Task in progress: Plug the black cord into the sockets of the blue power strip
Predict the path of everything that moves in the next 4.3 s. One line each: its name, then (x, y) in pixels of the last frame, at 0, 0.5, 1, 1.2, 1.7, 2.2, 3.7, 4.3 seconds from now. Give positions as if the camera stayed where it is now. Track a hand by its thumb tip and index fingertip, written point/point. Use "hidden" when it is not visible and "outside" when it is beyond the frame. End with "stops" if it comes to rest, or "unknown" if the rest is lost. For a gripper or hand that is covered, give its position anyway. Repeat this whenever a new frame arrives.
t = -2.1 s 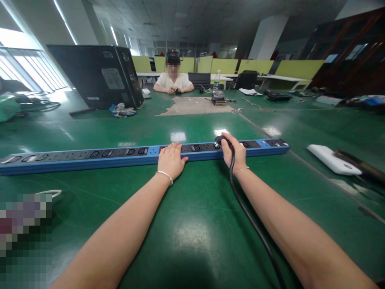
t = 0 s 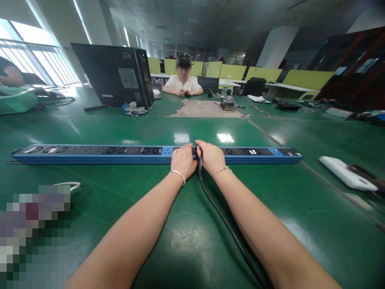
black power cord plug: (197, 149) (197, 152) (201, 150) (197, 145) (165, 142) (165, 149) (130, 147) (120, 142)
left hand: (196, 156)/(193, 144) (196, 155)/(196, 140) (199, 151)/(201, 145) (198, 147)/(198, 140) (168, 146)/(168, 140) (168, 151)/(168, 145) (134, 149)/(134, 143) (127, 144)/(124, 137)
right hand: (198, 147)/(195, 143) (199, 152)/(196, 144) (207, 162)/(202, 145) (207, 160)/(204, 145) (206, 161)/(199, 150) stops

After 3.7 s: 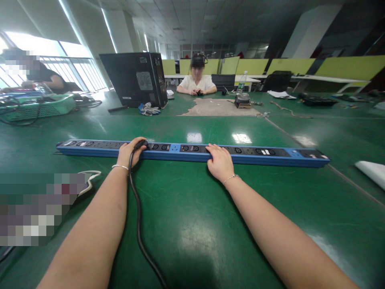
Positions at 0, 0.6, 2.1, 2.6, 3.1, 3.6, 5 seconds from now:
black power cord plug: (142, 144) (133, 138) (167, 138) (204, 144) (206, 144) (208, 147) (255, 142)
left hand: (145, 146)/(145, 140) (139, 140)/(137, 134) (171, 141)/(170, 134) (208, 147)/(206, 141) (210, 147)/(206, 141) (209, 147)/(208, 143) (205, 158)/(200, 145)
right hand: (212, 159)/(205, 149) (211, 159)/(205, 148) (217, 157)/(215, 145) (218, 156)/(215, 145) (218, 155)/(215, 145) (217, 156)/(215, 145) (257, 145)/(257, 137)

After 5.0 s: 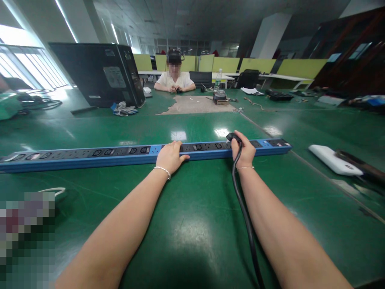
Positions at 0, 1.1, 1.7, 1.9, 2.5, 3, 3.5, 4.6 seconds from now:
black power cord plug: (233, 137) (262, 137) (260, 140) (258, 143) (270, 140) (266, 142) (262, 139) (252, 137)
right hand: (234, 140)/(234, 132) (265, 140)/(264, 133) (262, 143)/(259, 138) (261, 145)/(257, 139) (275, 143)/(273, 138) (270, 145)/(267, 140) (265, 142)/(263, 136) (258, 137)/(255, 133)

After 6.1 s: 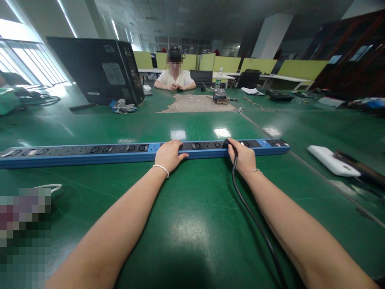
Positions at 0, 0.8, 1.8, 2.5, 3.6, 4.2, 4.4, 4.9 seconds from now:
black power cord plug: (228, 144) (190, 142) (182, 146) (189, 145) (148, 142) (152, 147) (152, 146) (112, 142)
left hand: (188, 155)/(182, 144) (186, 156)/(179, 140) (181, 148)/(181, 136) (186, 148)/(189, 140) (152, 146)/(150, 139) (155, 149)/(155, 142) (154, 148)/(153, 141) (116, 145)/(115, 137)
right hand: (229, 146)/(227, 140) (191, 144)/(187, 139) (183, 143)/(181, 138) (196, 160)/(190, 144) stops

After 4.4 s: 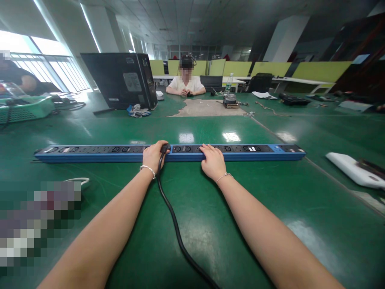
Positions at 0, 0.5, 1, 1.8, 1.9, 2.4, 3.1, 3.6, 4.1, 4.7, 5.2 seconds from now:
black power cord plug: (165, 149) (130, 143) (132, 147) (161, 144) (162, 145) (165, 145) (160, 141) (195, 143) (196, 148) (195, 149) (242, 143)
left hand: (167, 150)/(167, 143) (134, 147)/(133, 139) (135, 150)/(135, 143) (164, 147)/(163, 140) (166, 148)/(165, 141) (167, 148)/(166, 141) (164, 145)/(161, 137) (198, 148)/(196, 140) (198, 149)/(196, 144) (194, 152)/(193, 144) (197, 159)/(192, 144)
right hand: (205, 160)/(199, 149) (205, 160)/(199, 149) (205, 160)/(199, 149) (205, 160)/(199, 149) (205, 160)/(199, 149) (205, 160)/(199, 149) (212, 157)/(210, 145) (212, 157)/(209, 146) (208, 156)/(205, 141) (196, 150)/(193, 142) (243, 145)/(242, 138)

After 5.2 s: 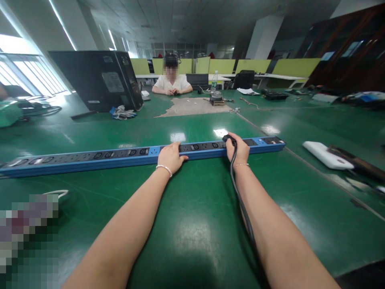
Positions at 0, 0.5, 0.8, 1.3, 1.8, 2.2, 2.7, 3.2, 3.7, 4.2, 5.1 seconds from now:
black power cord plug: (228, 139) (226, 144) (251, 135) (254, 141) (258, 140) (262, 140) (262, 136) (254, 141) (229, 140) (225, 145) (187, 144)
right hand: (229, 140)/(228, 134) (226, 147)/(223, 139) (253, 139)/(253, 132) (255, 142)/(254, 136) unknown

